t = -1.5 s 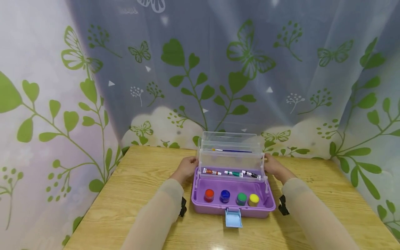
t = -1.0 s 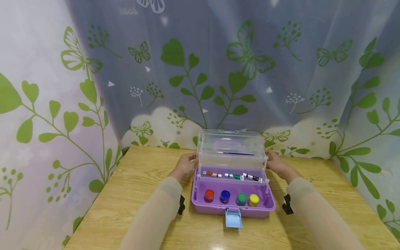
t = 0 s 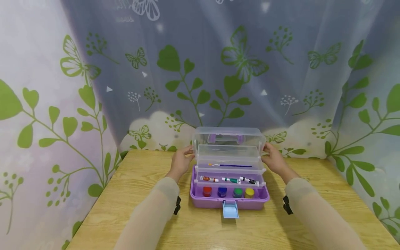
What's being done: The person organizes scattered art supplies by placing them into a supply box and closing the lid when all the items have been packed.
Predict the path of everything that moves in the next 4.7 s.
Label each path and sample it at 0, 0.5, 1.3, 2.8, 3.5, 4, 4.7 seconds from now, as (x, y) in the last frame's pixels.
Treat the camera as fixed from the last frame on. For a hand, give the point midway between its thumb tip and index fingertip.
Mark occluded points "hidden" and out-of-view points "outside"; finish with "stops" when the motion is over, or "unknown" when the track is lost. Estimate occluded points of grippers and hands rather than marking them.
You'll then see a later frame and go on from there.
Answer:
left hand: (195, 149) (195, 147) (197, 136) (200, 160) (201, 165) (201, 165) (213, 162)
right hand: (256, 150) (257, 149) (259, 136) (250, 163) (250, 168) stops

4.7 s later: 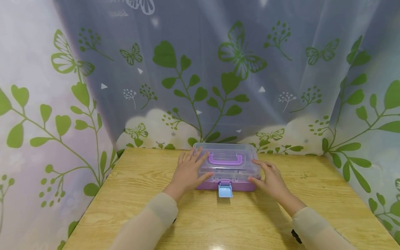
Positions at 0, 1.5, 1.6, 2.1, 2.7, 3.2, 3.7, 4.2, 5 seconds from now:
right hand: (247, 167) (228, 192) (228, 190) (225, 179) stops

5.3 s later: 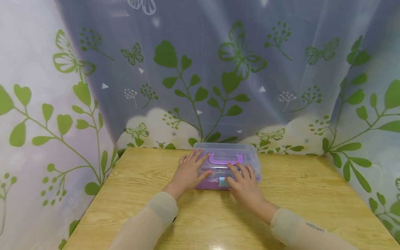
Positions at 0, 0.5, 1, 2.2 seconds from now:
right hand: (228, 181) (228, 181) (236, 171) unknown

